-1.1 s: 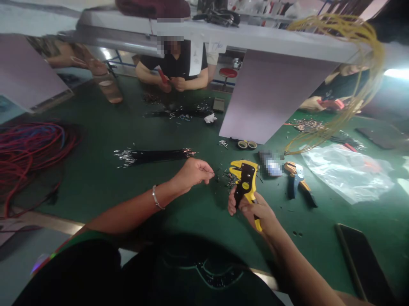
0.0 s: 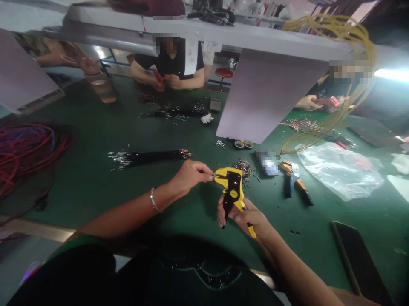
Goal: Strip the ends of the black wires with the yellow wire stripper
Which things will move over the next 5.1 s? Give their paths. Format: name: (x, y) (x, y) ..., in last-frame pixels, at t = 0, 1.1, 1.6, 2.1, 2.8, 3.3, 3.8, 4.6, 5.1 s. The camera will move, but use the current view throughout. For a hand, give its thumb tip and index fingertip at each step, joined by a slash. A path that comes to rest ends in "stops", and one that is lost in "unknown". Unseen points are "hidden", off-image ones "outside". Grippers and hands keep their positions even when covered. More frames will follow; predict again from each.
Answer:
yellow and black wire stripper: (233, 192) (236, 195) (234, 195) (238, 192) (246, 189) (242, 189) (241, 190) (239, 193) (239, 193)
left hand: (215, 179)/(215, 176) (214, 181)/(214, 181) (213, 181)/(213, 182) (215, 184)/(218, 175) (193, 138)/(216, 148) (204, 148)/(214, 152) (207, 150)/(213, 153) (215, 178)/(218, 179) (214, 178)/(216, 183)
right hand: (239, 222)/(224, 204) (233, 222)/(224, 209) (232, 221)/(227, 212) (234, 217)/(231, 210) (242, 214)/(238, 206) (240, 215)/(236, 208) (239, 216)/(235, 208) (236, 219)/(232, 211) (232, 217)/(230, 209)

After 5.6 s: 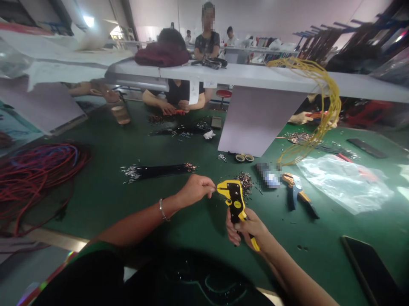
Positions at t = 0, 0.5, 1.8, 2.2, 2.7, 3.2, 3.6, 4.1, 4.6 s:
yellow and black wire stripper: (236, 204) (235, 201) (212, 213) (203, 210) (217, 206) (222, 196) stops
thin black wire: (215, 189) (216, 186) (192, 190) (185, 190) (198, 187) (202, 183) stops
left hand: (214, 190)/(215, 194) (214, 187)/(215, 193) (190, 194)/(183, 203) (183, 192)/(176, 200) (198, 190)/(190, 198) (202, 184)/(193, 192) (203, 185)/(198, 192) stops
right hand: (233, 229)/(231, 220) (234, 226)/(231, 216) (202, 242)/(202, 229) (197, 241)/(194, 227) (217, 237)/(213, 223) (224, 225)/(218, 212) stops

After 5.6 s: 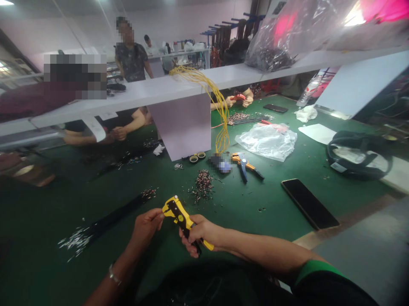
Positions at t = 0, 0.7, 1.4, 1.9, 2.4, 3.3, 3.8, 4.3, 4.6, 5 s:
yellow and black wire stripper: (181, 218) (181, 218) (182, 220) (183, 219) (184, 222) (183, 215) (185, 210) (186, 212) (186, 211) (184, 219)
left hand: (165, 214)/(164, 222) (164, 214)/(162, 225) (164, 215)/(162, 227) (165, 218)/(169, 222) (165, 218)/(170, 221) (162, 217)/(167, 219) (160, 216)/(163, 218) stops
right hand: (191, 242)/(184, 233) (191, 242)/(184, 234) (195, 243)/(185, 235) (192, 246)/(184, 238) (192, 249)/(183, 241) (196, 233)/(187, 225) (194, 237)/(184, 227) (190, 237)/(179, 224) (186, 232)/(180, 217) (185, 242)/(180, 232)

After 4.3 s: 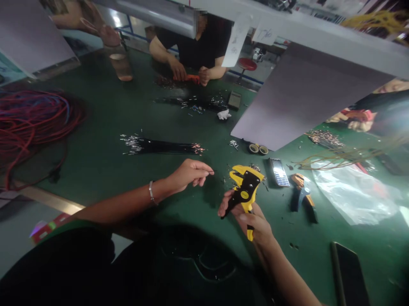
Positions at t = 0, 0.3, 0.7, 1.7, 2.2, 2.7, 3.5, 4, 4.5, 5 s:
yellow and black wire stripper: (245, 193) (239, 190) (233, 194) (229, 198) (230, 197) (229, 198) (230, 199) (234, 197) (237, 192) (239, 195)
left hand: (208, 174)/(213, 175) (212, 174)/(212, 175) (213, 176)/(213, 177) (212, 180)/(213, 184) (209, 182)/(214, 185) (209, 182)/(213, 185) (207, 182)/(212, 185) (207, 179)/(213, 175) (185, 167)/(185, 175) (217, 176)/(220, 174)
right hand: (239, 216)/(228, 195) (230, 206)/(226, 189) (226, 214)/(221, 201) (224, 215)/(218, 207) (225, 216)/(218, 208) (224, 216)/(219, 209) (221, 214)/(220, 210) (225, 210)/(224, 207) (229, 209)/(228, 205) (230, 210)/(228, 206)

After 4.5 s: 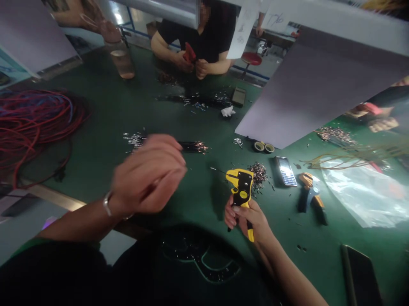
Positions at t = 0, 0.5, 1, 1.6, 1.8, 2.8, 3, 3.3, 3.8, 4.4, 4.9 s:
yellow and black wire stripper: (243, 193) (244, 195) (244, 196) (239, 194) (239, 196) (241, 192) (237, 197) (237, 192) (252, 194) (242, 193) (231, 197)
thin black wire: (219, 171) (226, 175) (223, 174) (219, 174) (219, 175) (221, 172) (218, 174) (216, 172) (212, 166) (216, 166) (215, 161)
left hand: (188, 167)/(189, 175) (222, 176)/(225, 174) (223, 174)/(223, 174) (219, 173)/(217, 174) (219, 173)/(217, 174) (219, 173)/(217, 174) (218, 173)/(216, 174) (218, 172)/(215, 172) (212, 167)/(210, 168) (216, 167)/(215, 166) (213, 162)/(213, 159)
right hand: (234, 210)/(233, 205) (235, 211)/(233, 207) (233, 213)/(232, 209) (228, 213)/(228, 206) (228, 213)/(228, 207) (231, 211)/(229, 203) (228, 214)/(227, 207) (230, 212)/(229, 203) (239, 210)/(238, 201) (233, 210)/(230, 200) (226, 208)/(224, 204)

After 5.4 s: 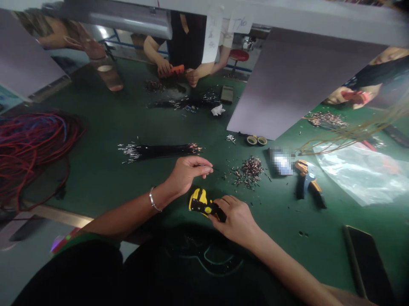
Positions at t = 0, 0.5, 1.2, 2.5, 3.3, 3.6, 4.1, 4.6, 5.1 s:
yellow and black wire stripper: (208, 209) (212, 208) (212, 208) (212, 208) (212, 208) (211, 208) (237, 190) (234, 186) (236, 189)
thin black wire: (213, 167) (224, 188) (224, 193) (226, 195) (215, 174) (213, 173) (204, 159) (212, 165) (211, 166)
left hand: (211, 170)/(212, 167) (221, 187)/(222, 186) (222, 193)/(223, 194) (223, 190)/(222, 195) (211, 174)/(213, 174) (210, 174)/(213, 173) (200, 162)/(203, 162) (207, 168)/(211, 168) (209, 167)/(212, 167)
right hand: (213, 214)/(213, 207) (232, 195)/(227, 193) (231, 199)/(228, 201) (232, 197)/(230, 200) (241, 202)/(239, 193) (218, 226)/(218, 204) (241, 210)/(228, 192) (231, 205)/(225, 184) (231, 210)/(221, 188)

